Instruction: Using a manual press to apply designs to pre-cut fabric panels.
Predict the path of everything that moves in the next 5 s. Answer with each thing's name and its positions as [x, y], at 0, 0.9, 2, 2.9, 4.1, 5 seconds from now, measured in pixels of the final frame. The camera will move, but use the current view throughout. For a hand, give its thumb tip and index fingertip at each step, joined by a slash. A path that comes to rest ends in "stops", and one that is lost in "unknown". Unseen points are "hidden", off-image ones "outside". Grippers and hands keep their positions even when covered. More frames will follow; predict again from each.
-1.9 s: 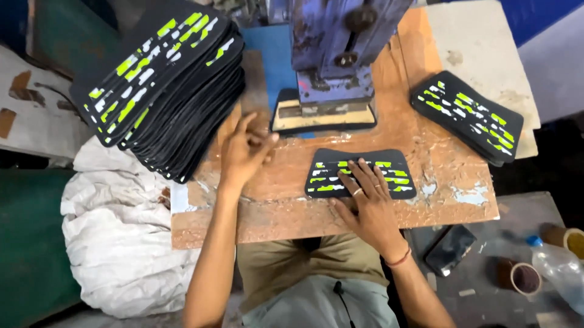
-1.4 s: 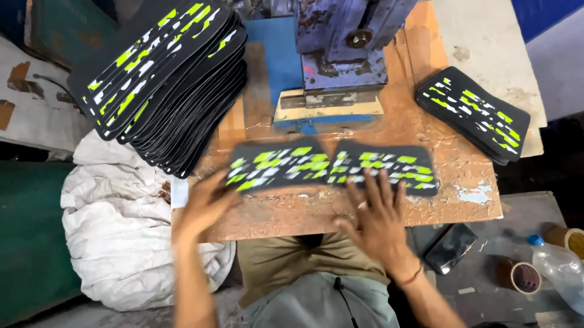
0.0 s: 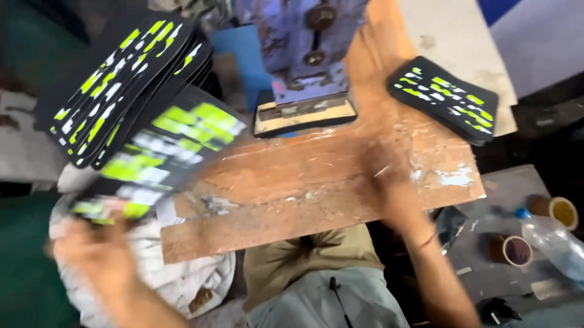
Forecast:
black panel with green and white print: [160, 157] [72, 92] [72, 92] [72, 92] hidden hidden
black panel with green and white print: [304, 118] [304, 118] [238, 197] [241, 201] [94, 70] [94, 70]
black panel with green and white print: [444, 97] [339, 167] [315, 113] [297, 118] [297, 118] [245, 171]
black panel with green and white print: hidden [430, 103] [430, 103] [430, 103] [342, 169] [356, 158]
left hand: [112, 215]/[88, 219] [235, 179]/[223, 161] [206, 210]/[207, 210] [208, 220]/[207, 216] [226, 179]/[211, 161] [205, 206]/[205, 184]
right hand: [359, 183]/[364, 152] [320, 192]/[325, 168] [278, 158]/[286, 116] [303, 207]/[304, 175] [327, 199]/[337, 163] [316, 212]/[329, 171]

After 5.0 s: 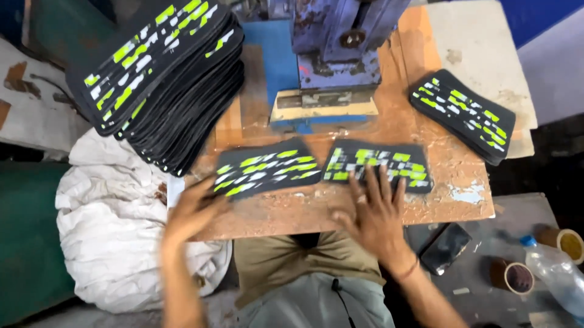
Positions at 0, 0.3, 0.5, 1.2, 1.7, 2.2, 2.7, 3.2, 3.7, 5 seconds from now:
black panel with green and white print: [267, 169] [255, 187] [256, 187] [255, 194] [147, 61] [148, 57] [148, 57] [148, 57] [148, 57] hidden
black panel with green and white print: [378, 167] [324, 117] [322, 117] [325, 124] [325, 124] [325, 124] [325, 124] [281, 163] [259, 192] [144, 59]
black panel with green and white print: [463, 113] [463, 113] [463, 113] [463, 113] [435, 120] [364, 172] [361, 175] [370, 175] [326, 116] [327, 119]
black panel with green and white print: hidden hidden hidden hidden hidden [463, 117] [463, 117] [463, 117] [463, 117] [474, 111]
left hand: [224, 199]/[227, 178] [224, 200]/[223, 199] [226, 201]/[228, 200] [220, 208]/[222, 204] [107, 96]/[118, 94] [265, 172]/[258, 156] [280, 138]/[260, 112] [245, 192]/[244, 167] [229, 203]/[227, 204] [129, 140]/[93, 125]
right hand: [332, 217]/[350, 177] [290, 158]/[298, 119] [280, 163]/[287, 126] [323, 209]/[328, 179] [436, 140]/[445, 114] [339, 199]/[346, 174] [337, 204]/[345, 178] [331, 227]/[343, 186] [284, 162]/[292, 123] [440, 147]/[478, 118]

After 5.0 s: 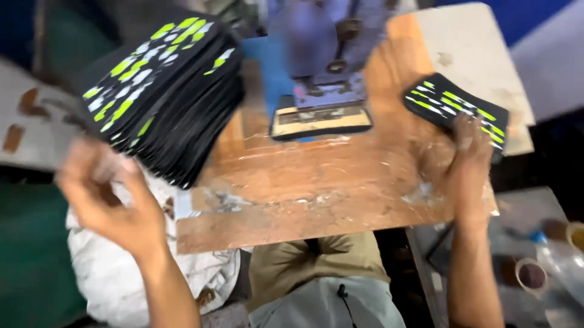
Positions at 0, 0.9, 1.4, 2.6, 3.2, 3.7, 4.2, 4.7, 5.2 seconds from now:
black panel with green and white print: [321, 126] [321, 126] [280, 172] [265, 216] [135, 88] stops
black panel with green and white print: [456, 111] [356, 182] [367, 177] [311, 129] [311, 129] [311, 129] [311, 129] [311, 129] [317, 129]
black panel with green and white print: hidden [443, 120] [443, 120] [443, 120] [426, 120] [355, 172] [353, 179] [367, 175] [374, 170]
left hand: [128, 165]/[93, 154] [272, 151]/[252, 130] [252, 202]/[245, 166] [232, 228]/[231, 224] [218, 236]/[139, 239] unknown
right hand: [430, 147]/[462, 117] [337, 205]/[348, 175] [331, 228]/[343, 187] [323, 218]/[323, 189] [419, 139]/[424, 118] [336, 194]/[343, 165] [333, 201]/[341, 172] [327, 225]/[337, 186] [333, 214]/[345, 179]

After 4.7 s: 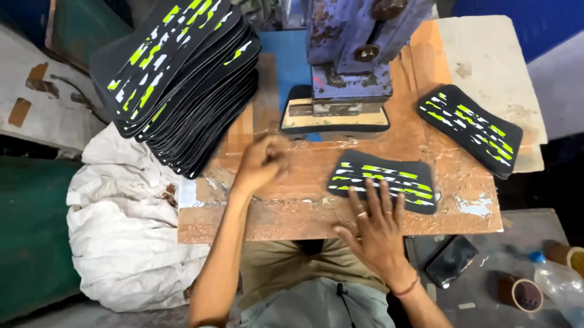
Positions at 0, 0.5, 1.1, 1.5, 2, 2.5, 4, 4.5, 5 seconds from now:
black panel with green and white print: [334, 118] [334, 130] [266, 217] [266, 212] [237, 173] [160, 57] [174, 81] stops
black panel with green and white print: [381, 181] [389, 177] [361, 146] [326, 138] [325, 129] [325, 129] [333, 127] [255, 195] [260, 190]
black panel with green and white print: [471, 128] [471, 128] [471, 128] [471, 128] [471, 128] [471, 128] [367, 187] [351, 139] [317, 131]
left hand: [280, 159]/[281, 140] [293, 138]/[293, 126] [234, 226]/[231, 230] [238, 214]/[239, 213] [201, 185]/[196, 174] [182, 91]/[113, 4] [289, 138]/[284, 117] [225, 216]/[226, 206] [234, 205]/[234, 204]
right hand: [334, 227]/[349, 189] [341, 216]/[357, 183] [324, 181]/[340, 145] [285, 178]/[293, 144] [325, 214]/[329, 181] [387, 189]/[400, 161] [343, 212]/[352, 191] [314, 176]/[331, 138] [302, 189]/[304, 155]

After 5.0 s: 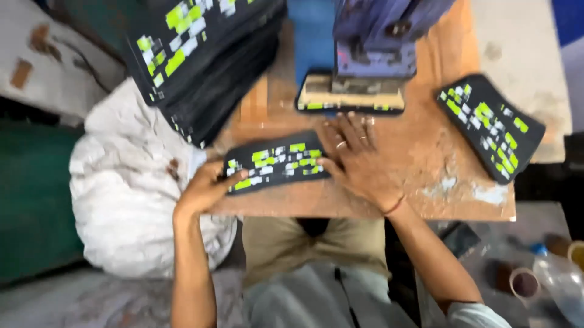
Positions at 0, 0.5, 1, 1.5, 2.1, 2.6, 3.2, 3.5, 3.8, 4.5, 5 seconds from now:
black panel with green and white print: [276, 162] [277, 175] [204, 24] [204, 24] [204, 24] [204, 24] [204, 24] [204, 24] [204, 24] hidden hidden
black panel with green and white print: [349, 102] [356, 110] [356, 110] [356, 110] [358, 107] [267, 173] [278, 172] [279, 180] [268, 173] [200, 28] [200, 28]
black panel with green and white print: [484, 128] [484, 128] [488, 126] [391, 172] [392, 173] [393, 132] [352, 109] stops
black panel with green and white print: hidden hidden hidden [488, 139] [488, 139] [488, 139] [488, 139] [488, 139] [488, 139] [389, 178] [387, 169]
left hand: [247, 176]/[245, 175] [242, 181]/[240, 176] [143, 55]/outside [284, 161]/[277, 142] [309, 116]/[303, 89] [231, 197]/[233, 183] [247, 189]/[246, 186] [246, 192]/[246, 189] [230, 182]/[227, 171] [251, 152]/[241, 135] [291, 134]/[273, 104]
right hand: [320, 164]/[325, 129] [343, 202]/[350, 173] [467, 143]/[480, 135] [361, 191]/[374, 170] [361, 192]/[372, 171] [341, 170]/[363, 132] [321, 175]/[329, 138] [338, 209]/[342, 175] [361, 193]/[373, 166] [364, 199]/[378, 179] [361, 187]/[372, 169]

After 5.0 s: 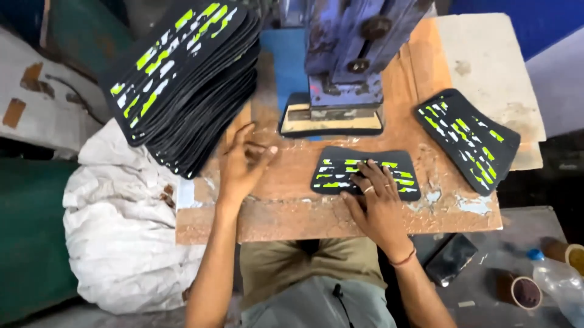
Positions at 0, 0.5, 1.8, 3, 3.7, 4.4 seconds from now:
black panel with green and white print: [331, 123] [329, 132] [252, 178] [170, 58] stops
black panel with green and white print: [365, 174] [363, 175] [329, 120] [329, 120] [304, 151] [266, 202]
black panel with green and white print: [461, 141] [461, 141] [461, 141] [389, 165] [377, 174] [326, 128]
left hand: [273, 149]/[252, 122] [287, 152]/[289, 131] [219, 189]/[215, 185] [261, 169]/[251, 149] [263, 171]/[263, 149] [235, 204]/[236, 204]
right hand: [345, 194]/[353, 175] [328, 226]/[339, 188] [322, 212]/[324, 181] [395, 184]/[400, 172] [335, 223]/[350, 183] [295, 179]/[301, 143]

